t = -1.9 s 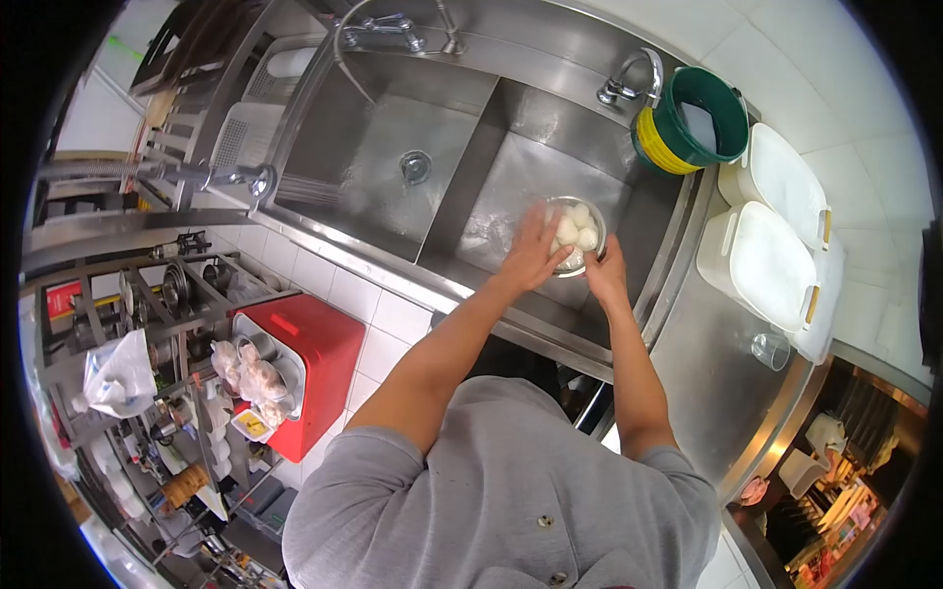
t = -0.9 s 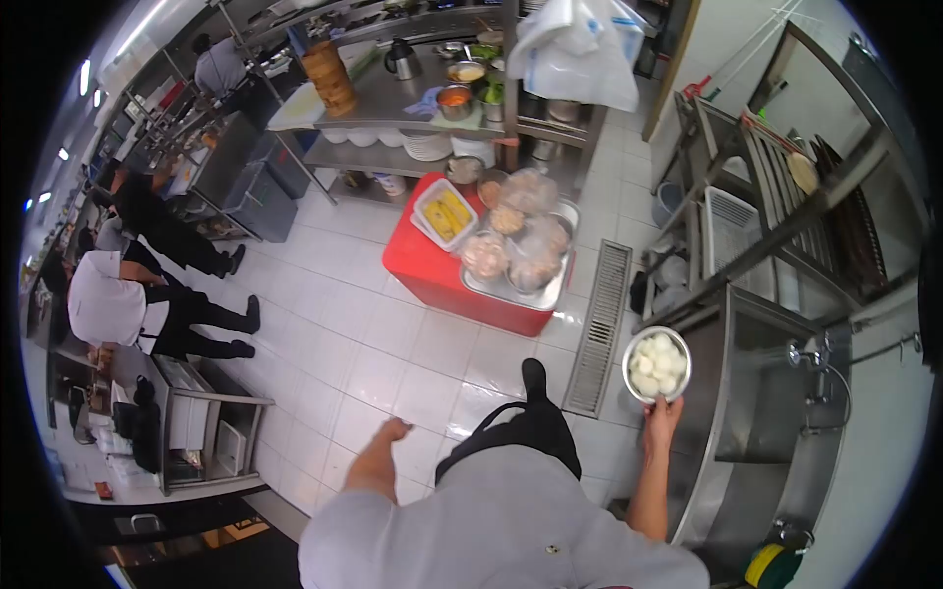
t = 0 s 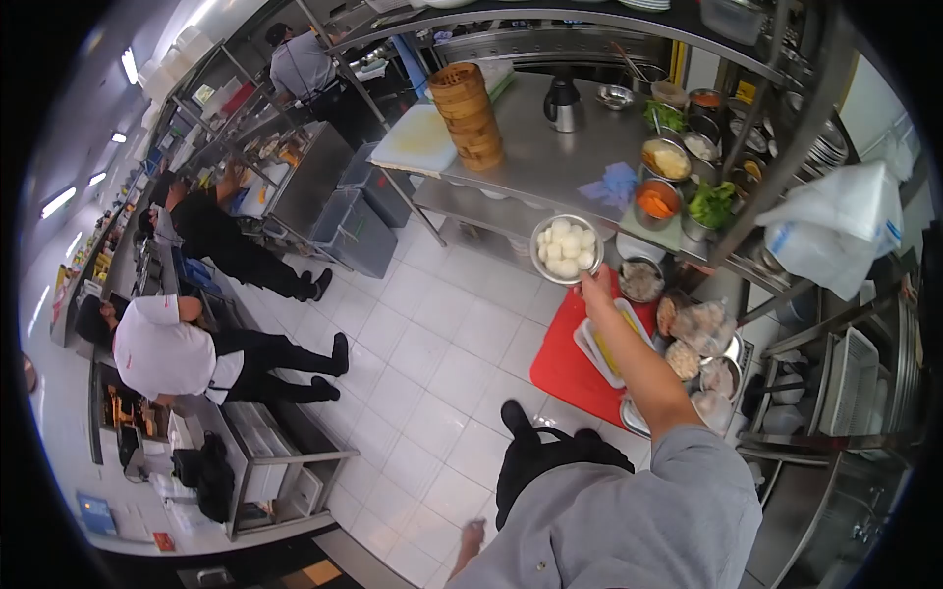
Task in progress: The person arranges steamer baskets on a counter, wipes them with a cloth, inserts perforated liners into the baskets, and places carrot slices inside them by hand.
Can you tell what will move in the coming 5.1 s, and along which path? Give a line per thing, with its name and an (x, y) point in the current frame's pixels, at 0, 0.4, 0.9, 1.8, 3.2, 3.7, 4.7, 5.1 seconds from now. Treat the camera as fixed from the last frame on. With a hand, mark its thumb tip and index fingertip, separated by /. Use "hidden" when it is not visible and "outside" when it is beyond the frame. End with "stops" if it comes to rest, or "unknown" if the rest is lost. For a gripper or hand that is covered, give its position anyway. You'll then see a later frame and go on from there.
steel bowl of white vegetable pieces: (566, 247) (560, 189) (607, 152) (618, 135) stops
bamboo steamer basket: hidden hidden hidden hidden hidden (490, 133) (500, 142) (513, 150)
bamboo steamer basket: (457, 85) (457, 85) (457, 85) (457, 85) (491, 111) (511, 103) (555, 156) (568, 122)
left hand: (481, 515)/(479, 517) (388, 430)/(387, 433) (394, 361)/(393, 369) (433, 111)/(448, 125) (459, 124)/(480, 134) (479, 108)/(492, 119) (503, 161)/(512, 137) (490, 158)/(498, 140)
right hand: (578, 268)/(585, 264) (554, 201)/(570, 199) (592, 157)/(607, 161) (509, 101)/(518, 116) (506, 124)/(511, 128) (549, 106)/(543, 117) (578, 153)/(589, 172) (584, 126)/(598, 145)

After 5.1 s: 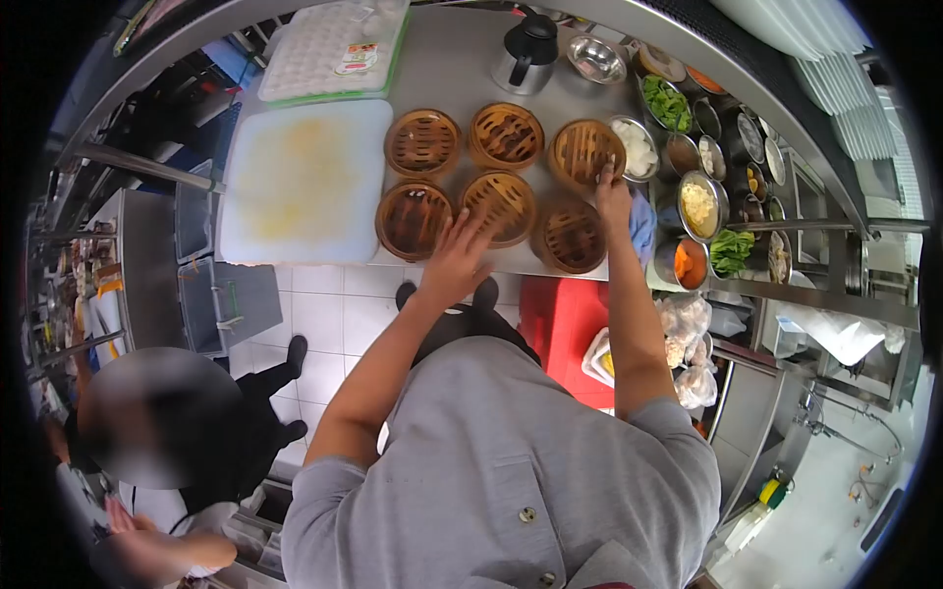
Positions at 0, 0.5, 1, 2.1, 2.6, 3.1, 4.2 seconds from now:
blue cloth: (642, 228) (633, 213) (673, 259) (196, 262) (180, 318) (138, 397) (124, 357)
bamboo steamer basket: (423, 144) (423, 144) (347, 159) (221, 265) (139, 355) (128, 398) (129, 371)
bamboo steamer basket: (586, 155) (567, 173) stops
left hand: (488, 262)/(494, 226) (379, 186)/(361, 183) unknown
right hand: (612, 164)/(615, 177) (626, 219)/(648, 211) (725, 248)/(718, 255) (266, 203)/(255, 171) (197, 286)/(202, 280) (156, 340)/(130, 341) (142, 333)/(141, 322)

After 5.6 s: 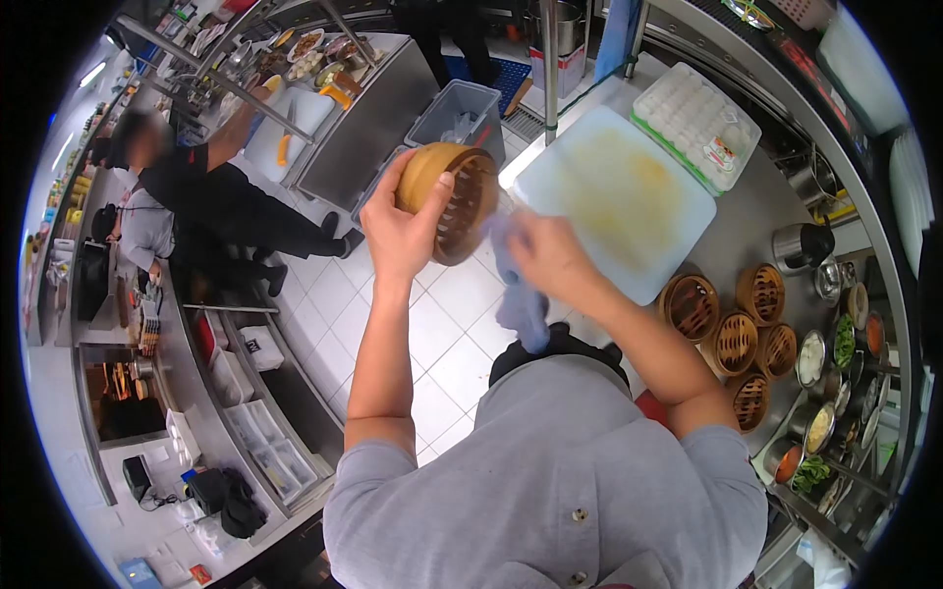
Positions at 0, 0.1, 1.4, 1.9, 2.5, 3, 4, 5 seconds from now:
blue cloth: (516, 287) (524, 253) (771, 472) (729, 422) (674, 317) (625, 313) (576, 252) (558, 190)
bamboo steamer basket: (448, 202) (443, 203) (732, 254) stops
bamboo steamer basket: (688, 306) (688, 306) (688, 306) (688, 306) (651, 322) (596, 240) (565, 213) (558, 210)
left hand: (446, 178)/(417, 157) (443, 177)/(413, 159) (743, 224)/(727, 219) (680, 300)/(666, 283) (652, 318)/(666, 277) (584, 227)/(578, 181) (519, 168)/(537, 160) (513, 158)/(529, 157)
right hand: (509, 233)/(509, 226) (515, 219)/(517, 211) (783, 502)/(797, 478) (756, 436)/(750, 412) (673, 323)/(686, 314) (683, 280)/(664, 269) (586, 226)/(586, 218) (564, 233)/(552, 208)

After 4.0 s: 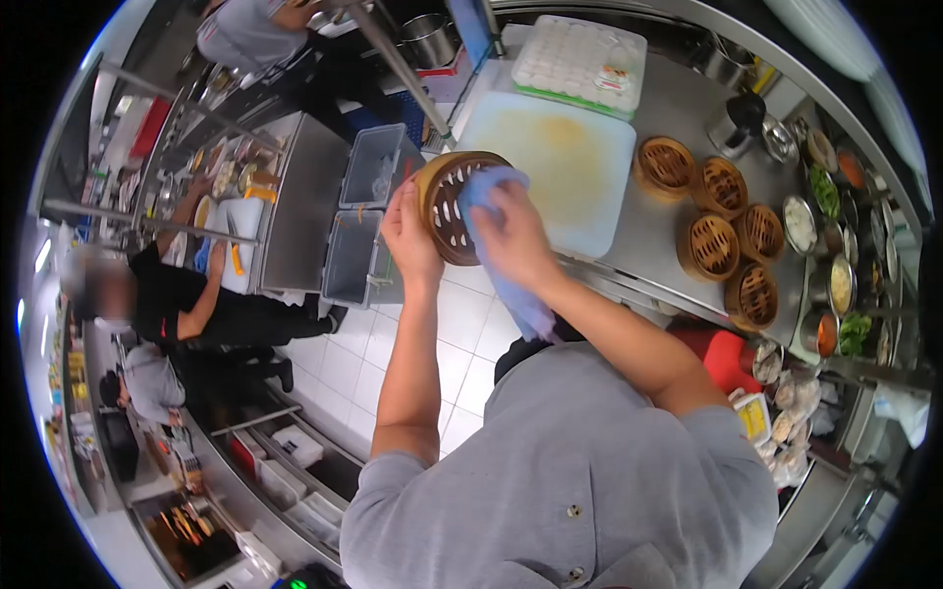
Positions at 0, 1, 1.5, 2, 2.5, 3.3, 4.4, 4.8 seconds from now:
blue cloth: (498, 236) (453, 190) (503, 224) (667, 350) (805, 343) (795, 288) stops
bamboo steamer basket: (460, 208) (448, 208) (477, 208) (631, 230) (670, 249) stops
left hand: (404, 189)/(420, 173) (393, 183)/(411, 175) (425, 177)/(441, 186) (626, 206)/(611, 191) (664, 209)/(676, 178) (730, 233)/(734, 201) (735, 257)/(735, 234) (794, 259)/(795, 239)
right hand: (483, 209)/(482, 202) (468, 225)/(446, 209) (519, 241)/(508, 217) (689, 347)/(691, 337) (844, 356)/(836, 349) (805, 271)/(809, 258) unknown

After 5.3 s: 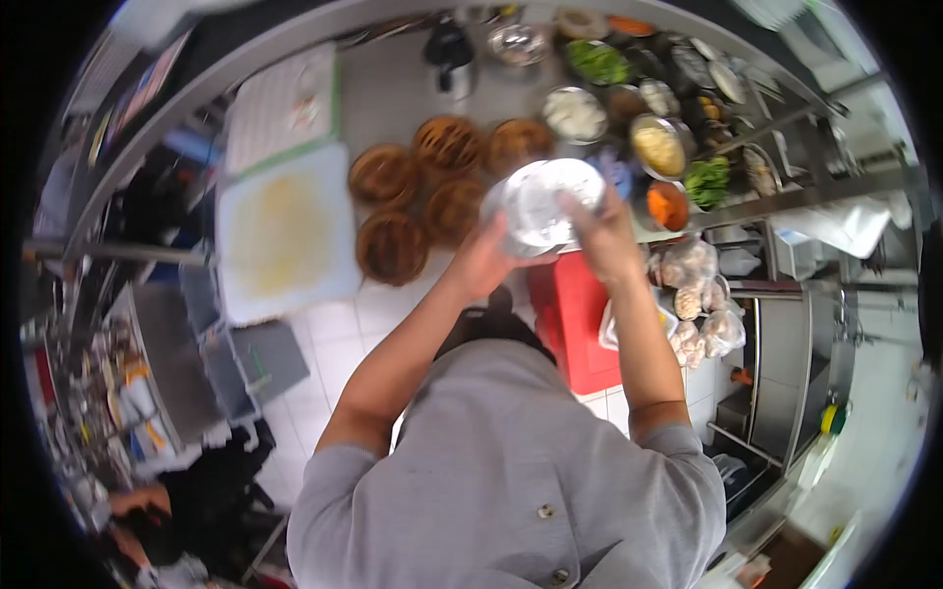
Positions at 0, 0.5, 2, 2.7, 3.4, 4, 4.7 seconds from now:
stack of perforated metal liners: (545, 205) (368, 269) (334, 286) (400, 250) (416, 215) (377, 212) (504, 215)
perforated metal liner: hidden hidden hidden hidden (479, 188) (521, 152) (521, 152)
left hand: (491, 206)/(526, 191) (345, 280)/(359, 259) (334, 287)/(340, 267) (386, 248)/(403, 232) (400, 212)/(418, 197) (369, 210)/(380, 197) (480, 193)/(478, 190)
right hand: (573, 189)/(582, 173) (388, 236)/(392, 232) (382, 253)/(385, 249) (489, 230)/(485, 234) (502, 191)/(504, 197) (466, 147)/(461, 158) (528, 214)/(524, 214)

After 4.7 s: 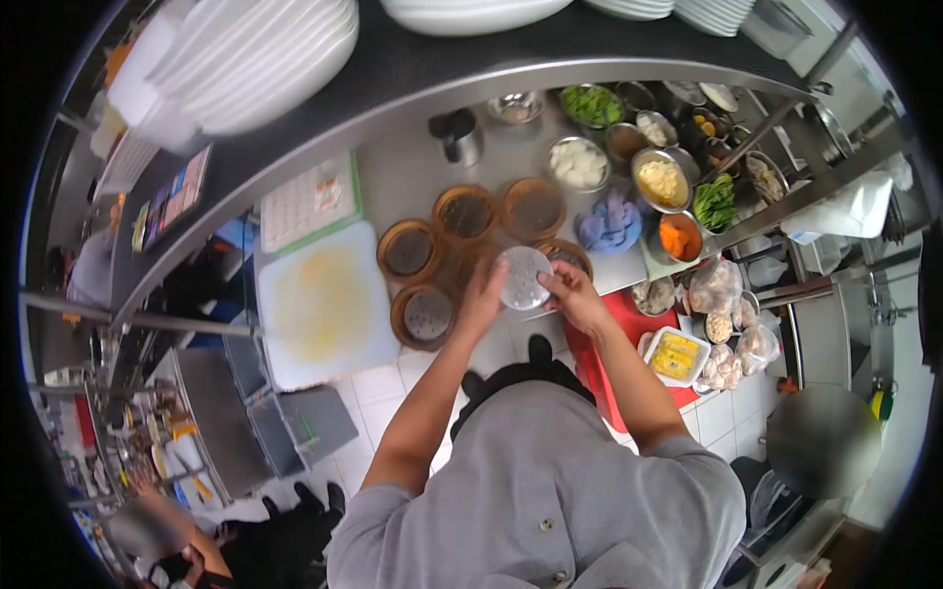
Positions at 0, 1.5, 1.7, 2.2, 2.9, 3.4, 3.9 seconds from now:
stack of perforated metal liners: (522, 277) outside hidden (730, 78) (371, 310) (280, 384) (278, 429)
left hand: (496, 260)/(495, 256) (466, 207)/(464, 191) (515, 219)/(521, 194) (673, 120)/(682, 92) (365, 322)/(359, 300) (282, 403)/(271, 379) (284, 438)/(277, 432)
right hand: (542, 274)/(539, 274) outside/(807, 3) unknown

